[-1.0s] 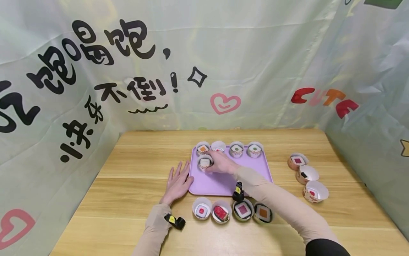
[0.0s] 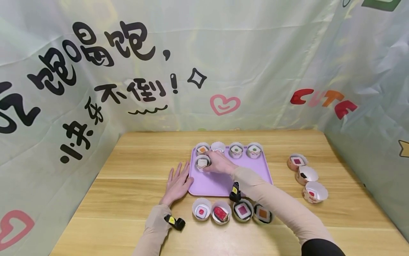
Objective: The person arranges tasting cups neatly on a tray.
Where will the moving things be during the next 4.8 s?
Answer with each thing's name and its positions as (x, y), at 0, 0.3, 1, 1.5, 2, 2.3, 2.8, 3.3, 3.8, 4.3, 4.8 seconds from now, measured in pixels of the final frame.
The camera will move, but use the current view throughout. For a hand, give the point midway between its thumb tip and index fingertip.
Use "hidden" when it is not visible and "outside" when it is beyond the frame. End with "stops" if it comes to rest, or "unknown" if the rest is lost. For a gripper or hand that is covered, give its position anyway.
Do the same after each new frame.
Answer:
right hand: (206, 164) (206, 164) (206, 163) (206, 164) (206, 164) (208, 163) (214, 160) (223, 153) (236, 146) (252, 139) (276, 133)

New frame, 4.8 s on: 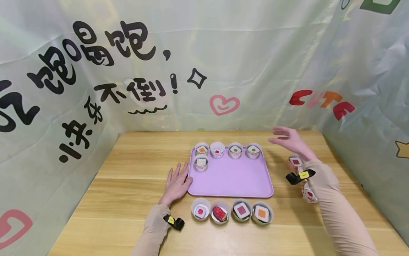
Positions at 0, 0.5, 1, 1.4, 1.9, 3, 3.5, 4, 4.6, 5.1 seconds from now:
paper cup with magenta-centered sushi: (295, 163) (295, 163) (295, 163) (294, 163) (293, 163) (293, 162) (291, 156) (288, 148) (286, 142) (278, 139)
right hand: (275, 133) (289, 143) (293, 153) (292, 159) (291, 163) (294, 164) (292, 158) (287, 149) (284, 140) (278, 135)

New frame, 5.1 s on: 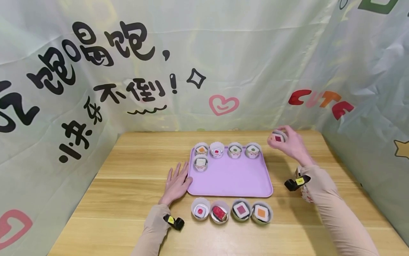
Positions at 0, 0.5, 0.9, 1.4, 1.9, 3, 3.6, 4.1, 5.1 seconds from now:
paper cup with magenta-centered sushi: (277, 139) (268, 137) (258, 139) (243, 147) (233, 154) (225, 167) (223, 167) stops
right hand: (277, 135) (266, 135) (256, 137) (241, 146) (230, 154) (226, 168) (223, 167) stops

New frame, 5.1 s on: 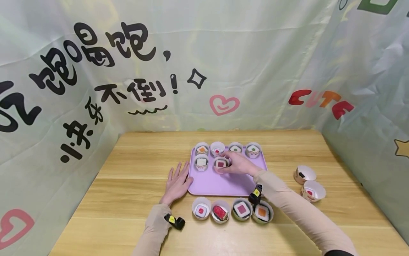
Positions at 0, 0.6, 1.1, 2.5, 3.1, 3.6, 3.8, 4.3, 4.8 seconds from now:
right hand: (223, 165) (221, 164) (221, 164) (222, 163) (224, 162) (227, 160) (229, 160) (234, 159) (245, 158)

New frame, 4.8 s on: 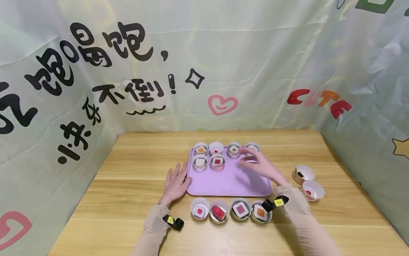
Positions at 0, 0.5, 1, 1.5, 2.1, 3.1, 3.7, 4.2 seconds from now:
right hand: (243, 158) (254, 157) (271, 155) (288, 157) (296, 164) (300, 170) (303, 173) (304, 172)

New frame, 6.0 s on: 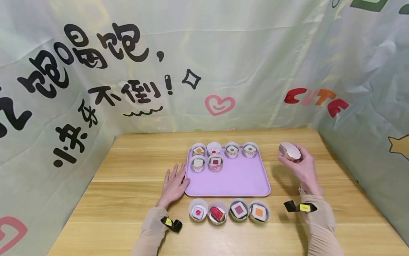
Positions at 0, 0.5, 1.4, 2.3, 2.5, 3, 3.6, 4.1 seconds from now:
paper cup with dark seaweed sushi: (289, 153) (280, 156) (264, 164) (249, 162) (247, 161) (243, 162) (239, 164) (237, 165)
right hand: (290, 152) (279, 154) (263, 165) (249, 163) (247, 163) (243, 164) (240, 165) (239, 166)

